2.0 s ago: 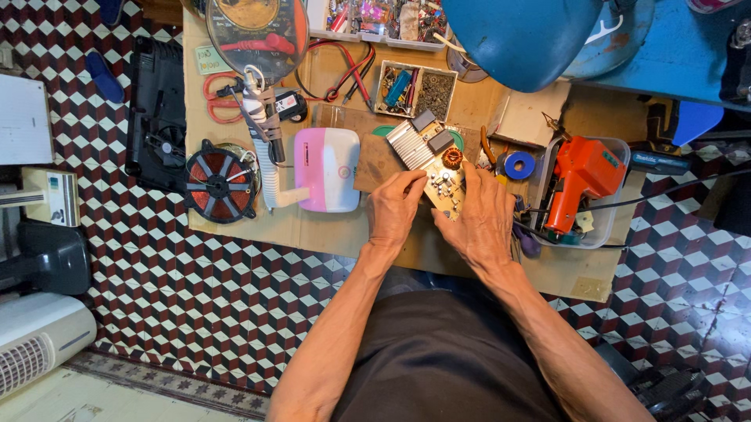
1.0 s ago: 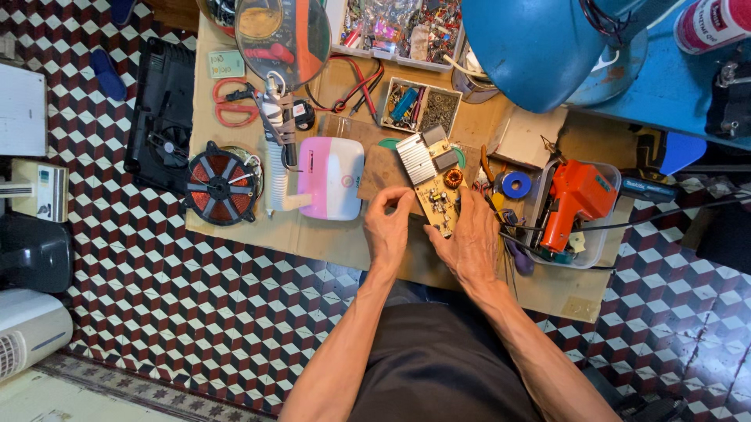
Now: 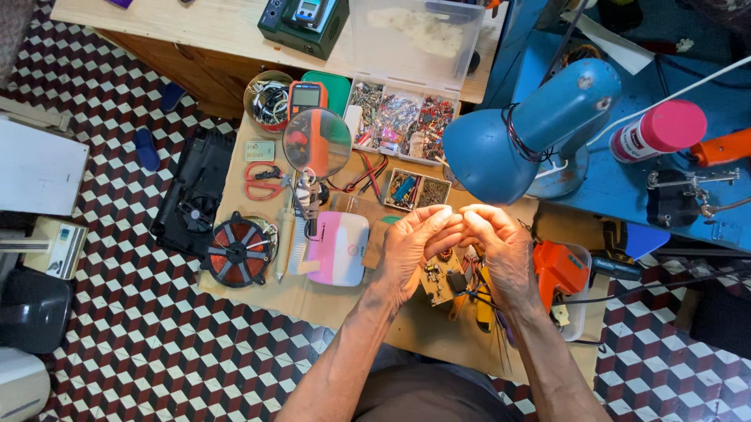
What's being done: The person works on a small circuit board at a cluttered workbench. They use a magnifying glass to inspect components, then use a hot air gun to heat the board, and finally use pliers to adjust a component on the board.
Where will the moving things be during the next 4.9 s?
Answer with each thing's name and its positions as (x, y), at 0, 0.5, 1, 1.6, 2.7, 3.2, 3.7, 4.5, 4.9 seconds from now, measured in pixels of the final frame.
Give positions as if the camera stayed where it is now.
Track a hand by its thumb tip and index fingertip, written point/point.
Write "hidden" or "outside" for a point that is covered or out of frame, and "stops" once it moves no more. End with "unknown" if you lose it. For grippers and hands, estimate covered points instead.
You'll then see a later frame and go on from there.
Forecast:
tiny electronic component: (458, 213) (468, 200) (465, 197) (462, 199) (460, 202) (459, 202) (459, 204) (459, 210) (459, 212)
left hand: (441, 214)/(446, 210) (449, 198)/(456, 196) (452, 200)/(456, 194) (447, 199)/(448, 189) (446, 201)/(445, 193) (444, 201)/(446, 194) (443, 202)/(445, 194) (443, 207)/(448, 197) (443, 208)/(449, 200)

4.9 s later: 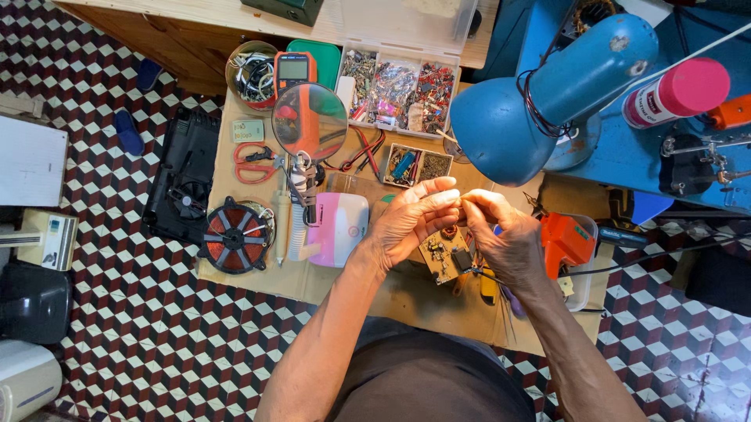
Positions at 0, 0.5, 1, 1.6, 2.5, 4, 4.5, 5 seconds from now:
yellow utility knife: (488, 282) (488, 282) (488, 282) (488, 282) hidden (484, 351) (486, 327) (484, 275)
left hand: (444, 194)/(450, 184) (444, 198)/(450, 185) (445, 199)/(450, 187) (444, 199)/(447, 187) (432, 213)/(437, 201) (429, 239)/(433, 240) (442, 228)/(449, 228) (444, 206)/(452, 211)
right hand: (467, 210)/(470, 196) (466, 213)/(468, 199) (463, 215)/(465, 200) (463, 215)/(466, 201) (453, 209)/(447, 205) (481, 369)/(477, 361) (512, 291)/(483, 267) (480, 221)/(456, 201)

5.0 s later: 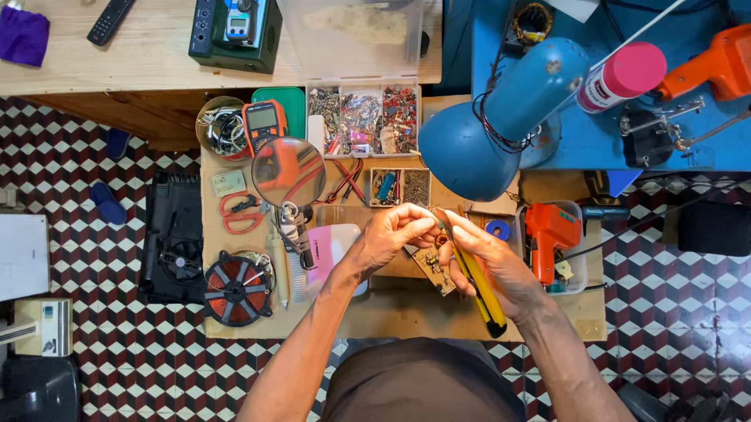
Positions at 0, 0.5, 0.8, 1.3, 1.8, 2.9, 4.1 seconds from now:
left hand: (425, 220)/(433, 222) (428, 217)/(436, 218) (430, 219)/(440, 220) (430, 221)/(437, 222) (426, 220)/(431, 214) (430, 222)/(424, 204) (429, 226)/(427, 208)
right hand: (461, 230)/(435, 214) (459, 223)/(435, 218) (460, 220)/(445, 228) (458, 223)/(441, 226) (464, 224)/(439, 219) (449, 231)/(430, 219) (449, 234)/(432, 220)

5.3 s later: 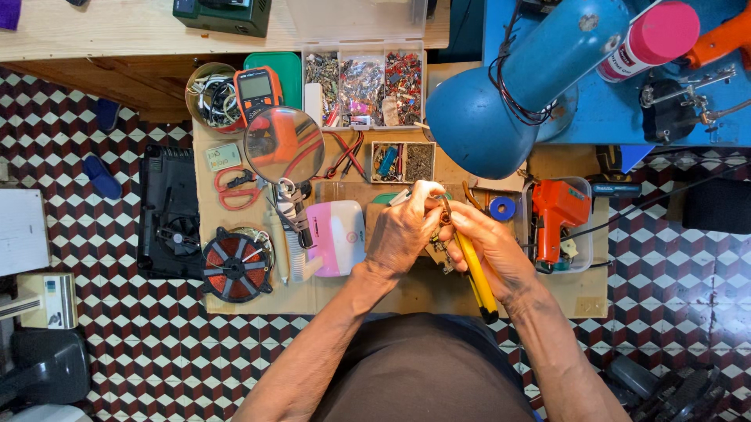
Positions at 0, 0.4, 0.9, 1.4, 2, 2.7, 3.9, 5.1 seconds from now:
circuit board with heatsink: (437, 232) (437, 232) (437, 232) (437, 232) (437, 232) (437, 232) (449, 240) (428, 201)
yellow utility knife: (474, 264) (477, 262) (528, 300) hidden hidden (494, 297) stops
left hand: (439, 207)/(438, 190) (440, 208)/(439, 192) (424, 215)/(425, 202) (395, 257)/(401, 249) (414, 299)/(413, 279) (437, 316)/(428, 317) (444, 269)/(444, 247) (410, 212)/(416, 206)
right hand: (458, 216)/(440, 204) (462, 217)/(441, 204) (520, 265)/(513, 252) (484, 280)/(491, 266) (428, 296)/(422, 290) (454, 302)/(448, 303) (486, 239)/(481, 242) (555, 272)/(544, 270)

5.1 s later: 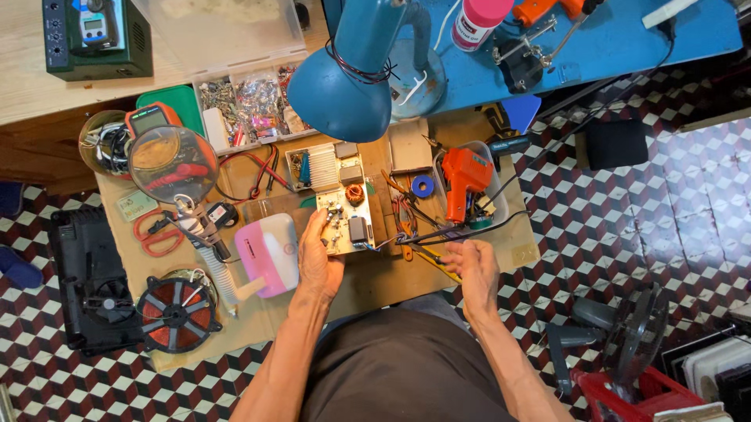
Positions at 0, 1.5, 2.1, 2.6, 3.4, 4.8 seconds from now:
circuit board with heatsink: (340, 199) (380, 213) (377, 216) stops
left hand: (322, 213)/(328, 206) (345, 218)/(358, 214) (347, 218)/(361, 210) (350, 217)/(351, 206) (348, 221)/(350, 218) (346, 217)/(356, 213)
right hand: (469, 240)/(462, 241) (370, 197)/(366, 202) (355, 202)/(352, 202) (349, 201)/(347, 199) (351, 213)/(352, 213) (357, 204)/(355, 198)

